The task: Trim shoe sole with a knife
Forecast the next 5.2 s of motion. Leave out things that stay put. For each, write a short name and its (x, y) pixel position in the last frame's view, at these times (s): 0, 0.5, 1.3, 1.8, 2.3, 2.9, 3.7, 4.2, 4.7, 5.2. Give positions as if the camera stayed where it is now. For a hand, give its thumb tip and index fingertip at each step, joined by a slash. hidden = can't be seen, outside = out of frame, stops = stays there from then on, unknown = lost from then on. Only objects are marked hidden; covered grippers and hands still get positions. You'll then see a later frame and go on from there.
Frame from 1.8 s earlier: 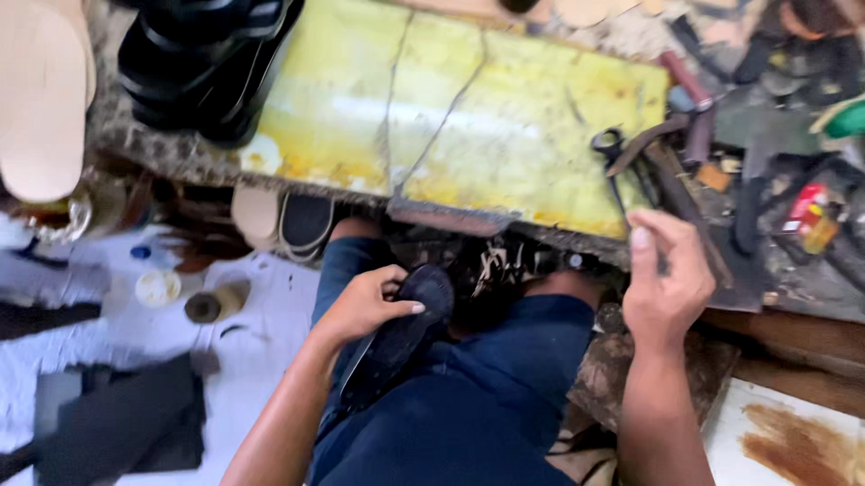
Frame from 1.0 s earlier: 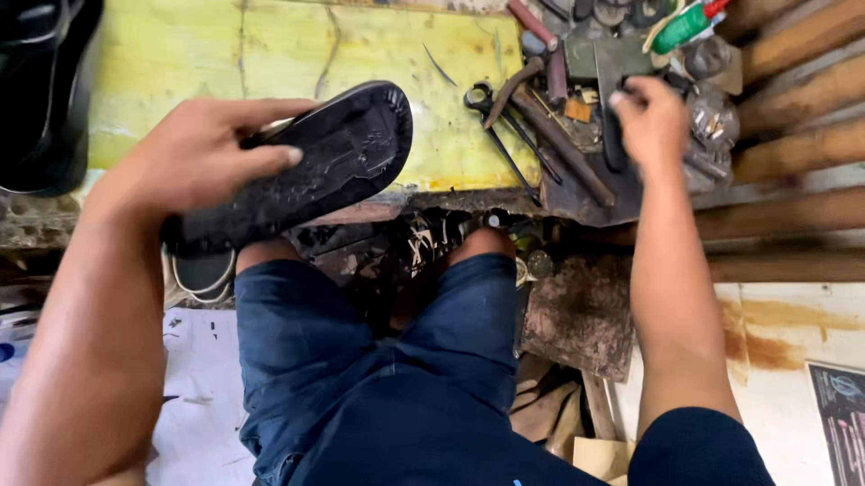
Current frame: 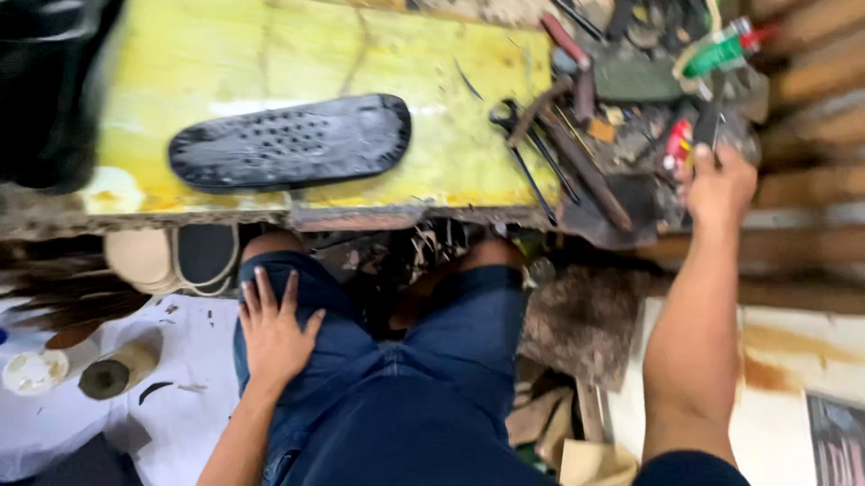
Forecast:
black perforated shoe sole: (289, 143) (289, 143) (289, 143) (289, 143) (285, 153) (305, 74) (325, 95) (327, 97) (321, 92) (290, 58)
wide-blade knife with black handle: (705, 132) (665, 309) (482, 283) (428, 298) (433, 89) (570, 143) (394, 71) (419, 120) (439, 189) (448, 92)
left hand: (321, 313)/(292, 273) (327, 305)/(301, 274) (487, 329)/(481, 328) (540, 337)/(556, 339) (251, 220)/(172, 131) (271, 43)/(239, 29) (317, 49)/outside (312, 44)/(288, 8) (301, 39)/(274, 5) (231, 5)/outside
right hand: (701, 149)/(695, 162) (669, 309)/(661, 302) (491, 284)/(472, 274) (456, 229)/(449, 199) (415, 102)/(411, 110) (517, 133)/(500, 137) (355, 103)/(357, 118) (378, 135)/(378, 151) (399, 172)/(398, 178) (399, 99)/(397, 113)

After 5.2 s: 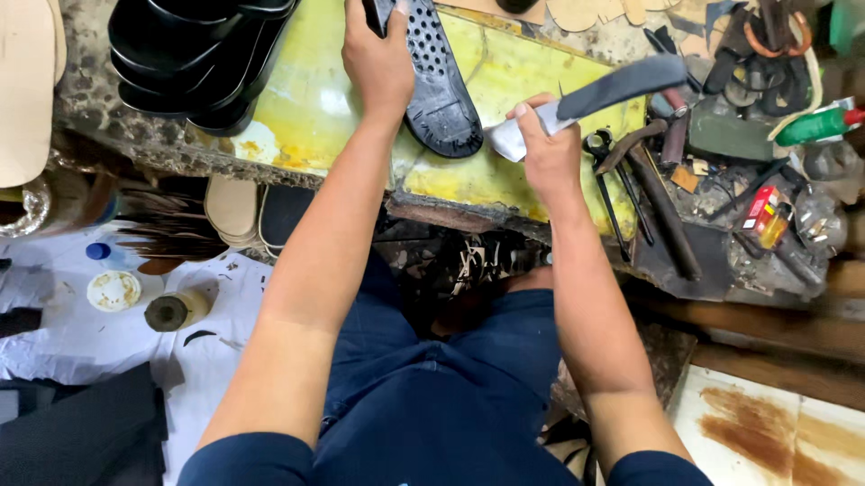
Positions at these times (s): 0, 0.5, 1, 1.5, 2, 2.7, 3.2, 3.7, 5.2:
black perforated shoe sole: (426, 57) (395, 77) (410, 63) (432, 156) (424, 162) (461, 205) (487, 249) (487, 248) (465, 63)
wide-blade knife with black handle: (584, 101) (578, 151) (595, 147) (638, 89) (637, 112) (632, 182) (623, 218) (624, 234) (592, 78)
left hand: (399, 4)/outside (365, 48)/(305, 28) (374, 38)/(325, 24) (375, 143)/(346, 116) (401, 158)/(385, 141) (426, 248)/(395, 229) (498, 336)/(444, 267) (502, 344)/(451, 276) (448, 75)/(447, 50)
right hand: (520, 106)/(514, 118) (523, 136)/(514, 145) (538, 134)/(536, 139) (572, 100)/(573, 104) (570, 118)/(569, 123) (569, 168)/(560, 169) (557, 198)/(548, 199) (549, 221)/(539, 224) (525, 81)/(519, 89)

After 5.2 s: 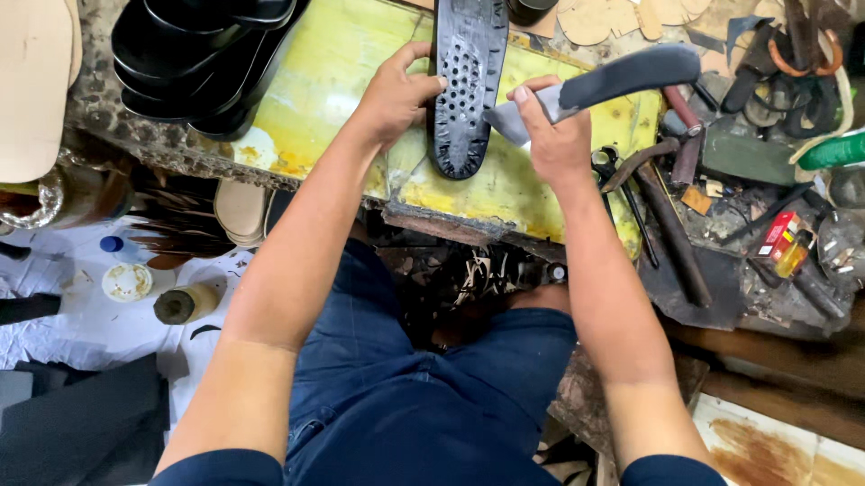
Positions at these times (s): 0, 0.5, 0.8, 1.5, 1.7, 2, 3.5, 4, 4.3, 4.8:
black perforated shoe sole: (466, 70) (461, 75) (455, 81) (430, 93) (415, 99) (408, 107) (385, 135) (379, 169) (382, 180) (390, 215)
wide-blade knife with black handle: (589, 89) (593, 119) (588, 152) (566, 220) (561, 227) (556, 236) (604, 117) (594, 151) (591, 168) (579, 192)
left hand: (445, 82)/(446, 57) (441, 82)/(425, 44) (436, 85)/(422, 46) (414, 107)/(388, 69) (405, 122)/(363, 86) (403, 140)/(356, 105) (337, 146)/(333, 131) (324, 169)/(304, 135) (326, 186)/(304, 155) (340, 240)/(313, 211)
right hand: (520, 90)/(515, 98) (526, 115)/(520, 121) (526, 133)/(519, 142) (518, 187)/(509, 190) (515, 193)/(507, 195) (512, 203)/(507, 204) (533, 124)/(530, 129) (529, 136)/(524, 144) (527, 146)/(515, 151) (523, 160)/(509, 162)

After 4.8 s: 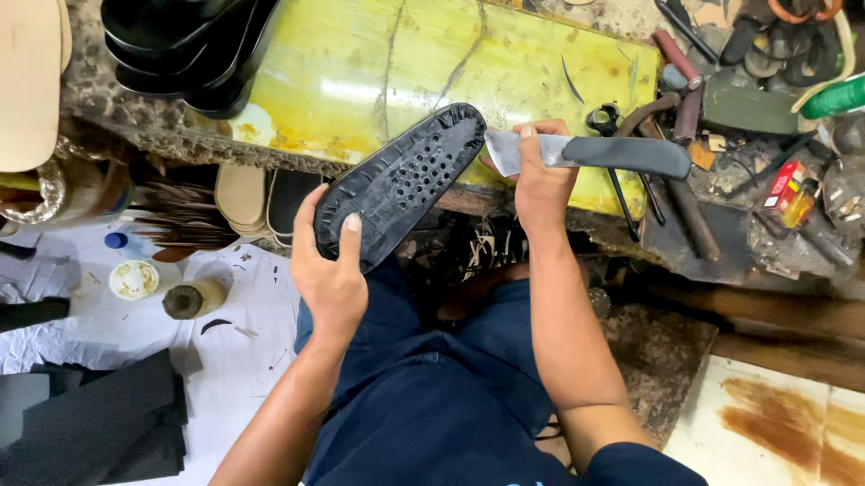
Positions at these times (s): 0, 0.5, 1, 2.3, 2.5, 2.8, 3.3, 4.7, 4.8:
black perforated shoe sole: (396, 186) (423, 220) (438, 230) (452, 156) (452, 156) (452, 156) (452, 156) (381, 300) (381, 298)
wide-blade knife with black handle: (585, 151) (578, 169) (568, 189) (679, 277) (610, 239) (593, 179) (735, 214) (743, 153) (743, 153)
cobbler's hammer with wooden handle: (676, 186) (676, 186) (676, 186) (676, 186) (676, 186) (676, 186) (676, 186) (660, 81) (640, 86)
left hand: (348, 215)/(319, 187) (404, 271)/(374, 246) (430, 290)/(412, 265) (411, 198)/(373, 145) (404, 249)/(428, 255) (577, 241)/(595, 228) (593, 239)/(593, 190) (369, 252)/(380, 238) (362, 247)/(387, 221)
right hand: (527, 122)/(512, 126) (522, 139)/(514, 142) (513, 160)/(505, 164) (676, 205)/(685, 194) (596, 180)/(614, 169) (627, 172)/(637, 143) (728, 194)/(743, 178) (657, 101)/(672, 89) (647, 102)/(660, 90)

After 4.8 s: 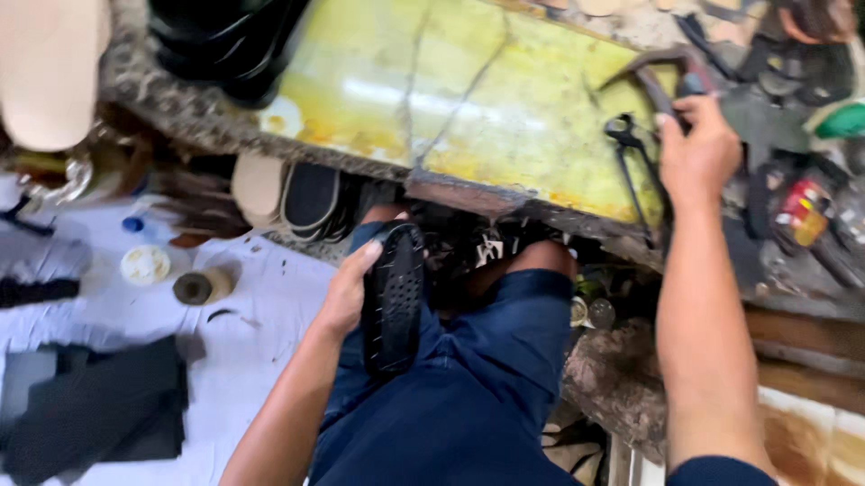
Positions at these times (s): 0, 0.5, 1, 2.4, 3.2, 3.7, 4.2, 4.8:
black perforated shoe sole: (393, 297) (389, 299) (412, 296) (438, 276) (365, 276) (358, 275) (404, 262) (401, 278)
black metal pincers: (632, 165) (652, 151) (483, 294) (488, 272) (414, 327) (442, 330) (437, 305) (443, 287)
cobbler's hammer with wooden handle: (662, 101) (670, 126) stops
left hand: (378, 246)/(402, 222) (382, 238)/(409, 227) (424, 226)/(446, 212) (456, 230)/(473, 213) (312, 213)/(315, 212) (318, 205)/(313, 220) (381, 231)/(381, 207) (395, 258)/(401, 230)
right hand: (664, 118)/(677, 107) (662, 154)/(685, 157) (481, 311)/(488, 326) (485, 286)/(511, 310) (409, 328)/(434, 344) (443, 337)/(456, 345) (433, 312)/(423, 334) (437, 293)/(453, 322)

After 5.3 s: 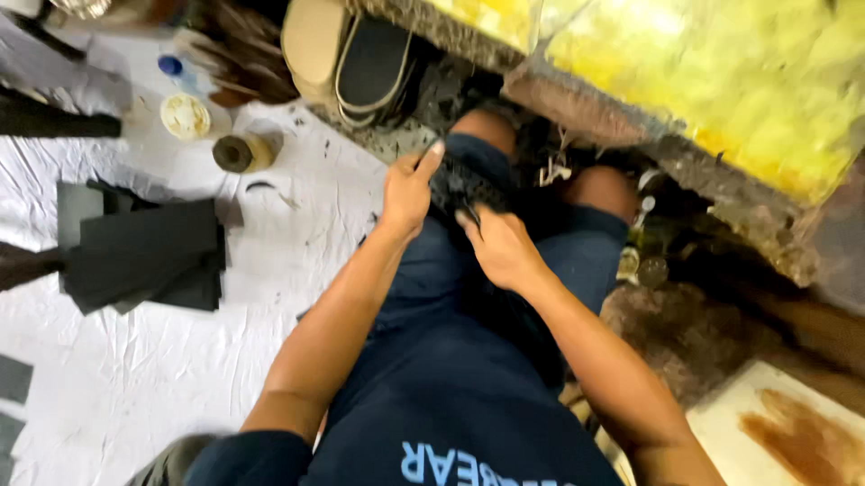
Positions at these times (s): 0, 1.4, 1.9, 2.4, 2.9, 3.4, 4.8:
black perforated shoe sole: (457, 192) (487, 186) (515, 181) (429, 175) (324, 98) (449, 122) (570, 172)
black metal pincers: (473, 219) (546, 231) (594, 206) (455, 151) (508, 280) (856, 162) outside
cobbler's hammer with wooden handle: outside outside outside outside outside outside (812, 63)
left hand: (435, 151)/(434, 156) (506, 160)/(519, 112) (516, 192)/(539, 136) (410, 71)/(411, 108) (209, 40)/(251, 62) (437, 128)/(416, 138) (582, 136)/(583, 116)
right hand: (464, 224)/(470, 224) (537, 234)/(524, 253) (577, 198)/(589, 248) (444, 160)/(466, 166) (511, 299)/(526, 304) (830, 195)/(858, 194) (765, 69)/(760, 79)

